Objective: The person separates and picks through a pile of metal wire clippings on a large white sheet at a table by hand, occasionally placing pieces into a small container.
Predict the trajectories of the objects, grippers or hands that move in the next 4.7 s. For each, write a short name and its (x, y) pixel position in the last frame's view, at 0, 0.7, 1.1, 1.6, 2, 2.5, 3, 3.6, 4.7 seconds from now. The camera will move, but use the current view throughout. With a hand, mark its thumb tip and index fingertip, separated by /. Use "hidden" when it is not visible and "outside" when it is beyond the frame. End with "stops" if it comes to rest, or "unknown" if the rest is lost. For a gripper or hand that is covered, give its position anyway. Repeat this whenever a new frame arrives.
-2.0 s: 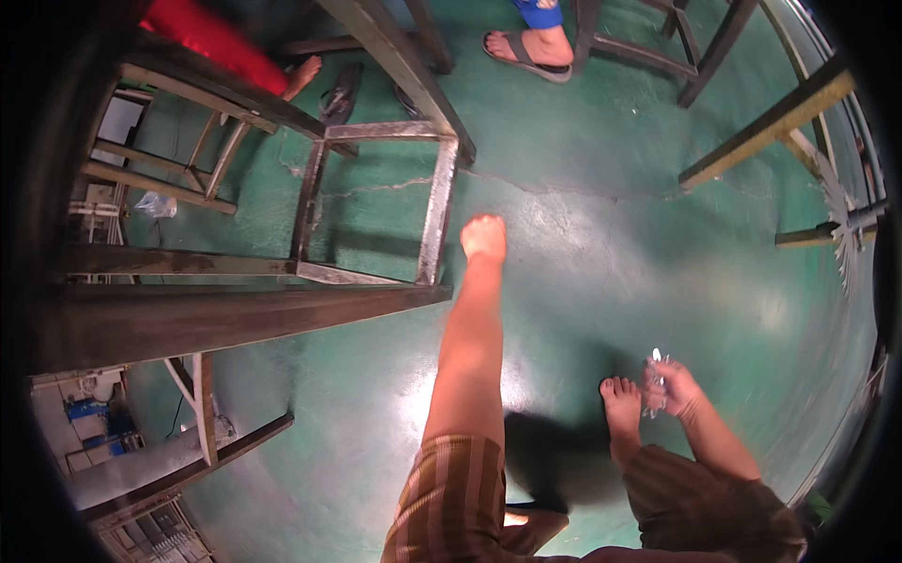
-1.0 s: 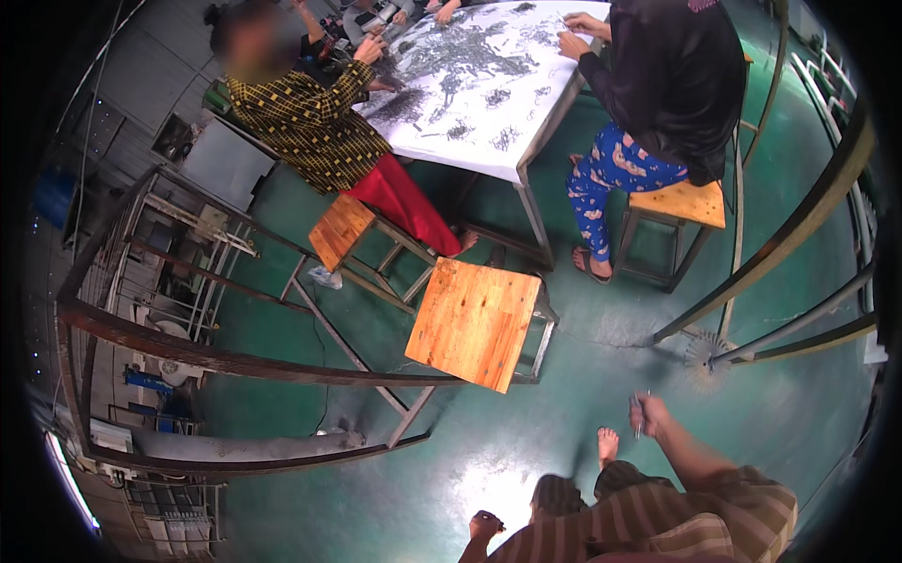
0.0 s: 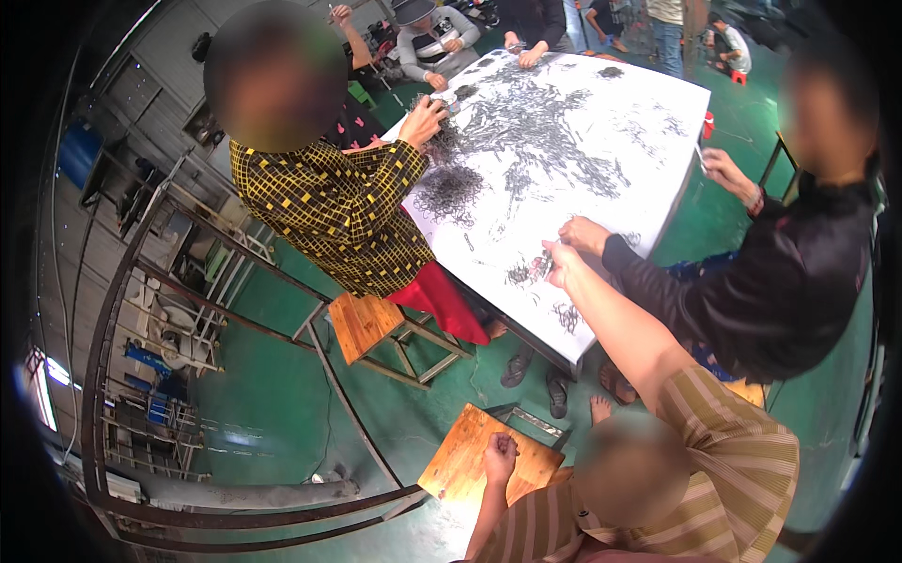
wooden-topped metal stool: (486, 457) (475, 430) (475, 430) hidden hidden hidden hidden hidden hidden
left hand: (511, 439)/(508, 439) (504, 277)/(495, 270) (523, 278)/(509, 265) (549, 310)/(539, 285) (554, 321)/(552, 292) (565, 307)/(559, 284) (540, 358)/(533, 340) (534, 353)/(527, 340) (466, 266)/(465, 263)
right hand: (542, 239)/(537, 247) (576, 303)/(579, 284) (569, 312)/(575, 288) (565, 323)/(572, 296) (565, 322)/(579, 289) (585, 298)/(593, 263) (604, 278)/(608, 249) (608, 288)/(616, 256) (587, 294)/(606, 263)

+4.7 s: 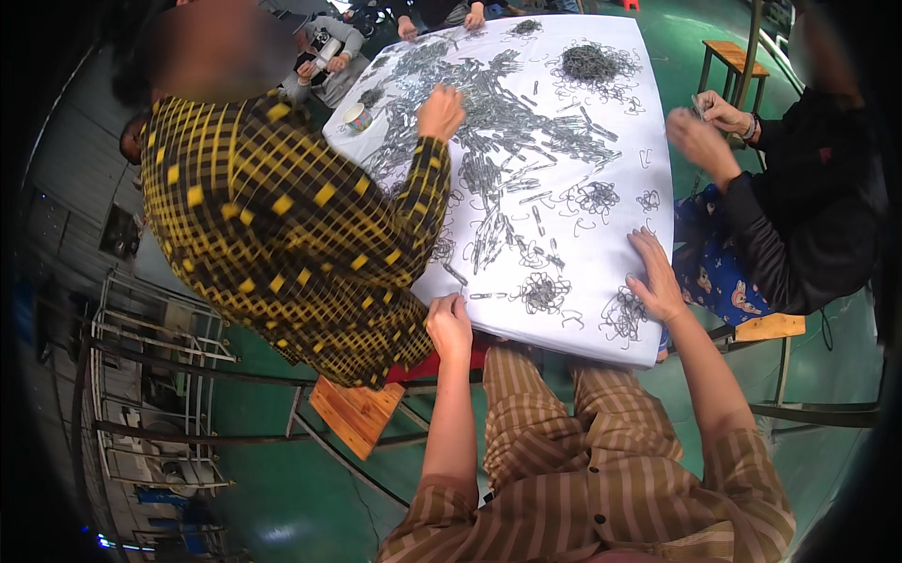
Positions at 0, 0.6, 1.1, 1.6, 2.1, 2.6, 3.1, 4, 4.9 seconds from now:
chain of linked metal strips and wire hooks: (455, 274) (455, 274) (449, 264) (452, 276) (471, 334) (533, 353) (544, 361) (540, 365) (546, 357)
left hand: (460, 300)/(457, 297) (461, 287)/(454, 290) (462, 264)/(453, 263) (453, 253)/(449, 254) (479, 324)/(473, 325) (534, 350)/(529, 349) (540, 359)/(536, 358) (441, 264)/(442, 269) (543, 350)/(541, 347)
right hand: (628, 283)/(634, 238) (609, 264)/(614, 243) (477, 285)/(487, 277) (478, 290)/(486, 282) (491, 301)/(495, 291) (532, 330)/(538, 328) (535, 337)/(541, 333) (545, 367)/(552, 361) (555, 367)/(561, 359)

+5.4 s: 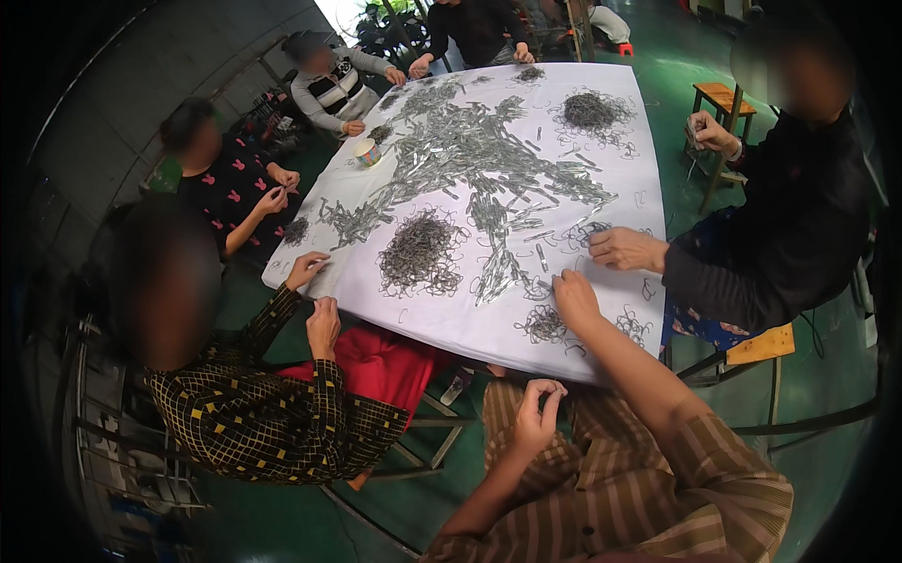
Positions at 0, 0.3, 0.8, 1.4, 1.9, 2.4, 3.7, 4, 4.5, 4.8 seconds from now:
chain of linked metal strips and wire hooks: (560, 390) (561, 387) (561, 374) (564, 376) (559, 372) (554, 371) (549, 386) (554, 386) (552, 367) (555, 369)
flat metal strip: (555, 279) (560, 296) (558, 349) hidden hidden hidden hidden hidden hidden hidden
flat metal strip: hidden hidden (559, 287) (559, 287) (559, 287) (559, 287) (559, 287) (558, 285) (551, 338) (554, 350)
left hand: (556, 393)/(554, 390) (557, 388)/(555, 387) (563, 386)/(559, 383) (525, 298)/(528, 294) (492, 298)/(490, 298) (547, 364)/(546, 361) (545, 381)/(543, 380) (550, 384)/(548, 383) (552, 369)/(547, 368) (553, 376)/(546, 372)
right hand: (563, 295)/(560, 290) (562, 302)/(563, 298) (565, 365)/(566, 357) (570, 381)/(570, 374) (563, 381)/(565, 374) (563, 380)/(564, 373) (564, 312)/(576, 310) (556, 292)/(567, 287) (554, 346)/(556, 344) (560, 360)/(561, 354)

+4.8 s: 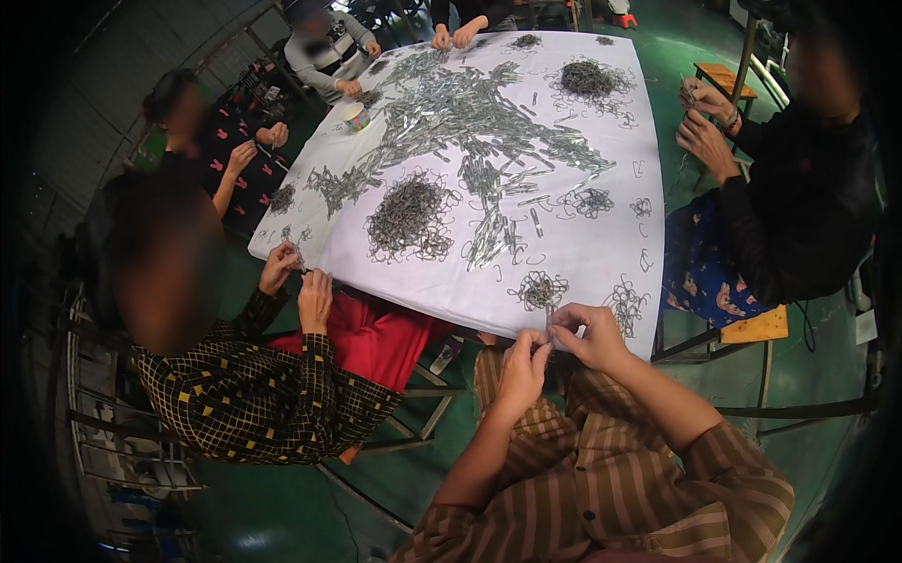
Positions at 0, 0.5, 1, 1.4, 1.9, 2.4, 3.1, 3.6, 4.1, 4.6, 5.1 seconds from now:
chain of linked metal strips and wire hooks: (550, 338) (561, 354) (559, 357) (561, 341) (546, 349) (535, 353) (551, 340) (547, 340) (561, 327) (561, 334) (550, 345)
flat metal strip: hidden (534, 223) (534, 223) (534, 223) (534, 223) (532, 222) (550, 318) (548, 319) hidden hidden hidden
left hand: (548, 345)/(541, 341) (499, 294)/(507, 281) (532, 266)/(532, 267) (547, 310)/(543, 308) (537, 336)/(535, 335) (531, 356)/(529, 353) (548, 344)/(545, 340) (547, 350)/(541, 345) (520, 314)/(517, 294) (495, 266)/(505, 248) (514, 262)/(514, 254)
right hand: (555, 329)/(556, 323) (566, 358)/(567, 351) (564, 360)/(565, 354) (566, 349)/(569, 343) (559, 351)/(560, 342) (534, 233)/(541, 226) (552, 315)/(551, 314) (548, 330)/(551, 327) (563, 343)/(566, 339) (565, 349)/(567, 346) (555, 358)/(559, 353)

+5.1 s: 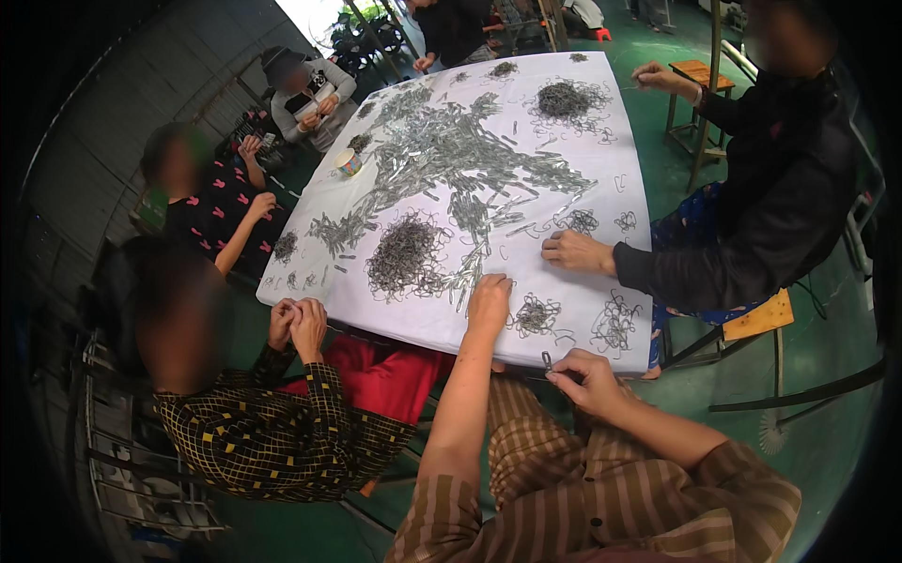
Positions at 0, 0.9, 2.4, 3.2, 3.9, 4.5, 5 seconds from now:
flat metal strip: hidden hidden hidden (507, 267) (530, 271) (531, 335) (533, 335)
left hand: (509, 291)/(509, 282) (479, 310)/(479, 312) (525, 363)/(524, 359) (543, 382)/(543, 377) (544, 372)/(540, 371) (536, 362)/(531, 360) (538, 363)/(531, 362)
right hand: (553, 378)/(556, 373) (553, 381)/(556, 376) (545, 379)/(546, 376) (513, 280)/(513, 279) (530, 262)/(534, 267) (534, 336)/(539, 336) (536, 337)/(539, 335)

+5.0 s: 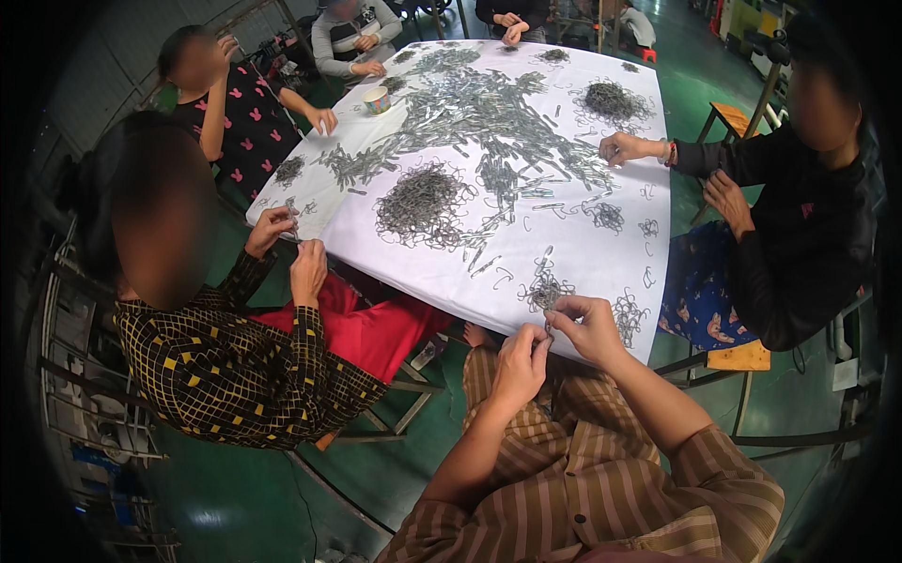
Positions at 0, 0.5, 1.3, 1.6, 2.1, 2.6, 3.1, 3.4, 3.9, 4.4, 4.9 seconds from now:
chain of linked metal strips and wire hooks: (547, 332) (547, 335) (554, 356) (551, 333) (547, 334) (550, 363) (542, 345) (547, 341) (547, 325) (553, 323) (555, 332)
flat metal strip: hidden (549, 255) (549, 255) (549, 255) (549, 255) (543, 250) (546, 250) (553, 246) (545, 301) hidden hidden
left hand: (546, 342)/(540, 339) (502, 298)/(501, 295) (503, 286)/(502, 290) (541, 320)/(537, 318) (538, 319)/(536, 317) (543, 338)/(541, 337) (537, 341)/(534, 341) (541, 338)/(538, 337) (542, 328)/(539, 325) (510, 299)/(511, 294) (504, 273)/(498, 276)
right hand: (551, 314)/(552, 314) (549, 323)/(552, 323) (553, 335)/(555, 331) (553, 336)/(555, 331) (550, 340)/(552, 335) (551, 264)/(543, 257) (553, 267)/(554, 265) (560, 257)/(558, 254) (546, 302)/(544, 290) (562, 305)/(561, 291) (558, 319)/(555, 306)

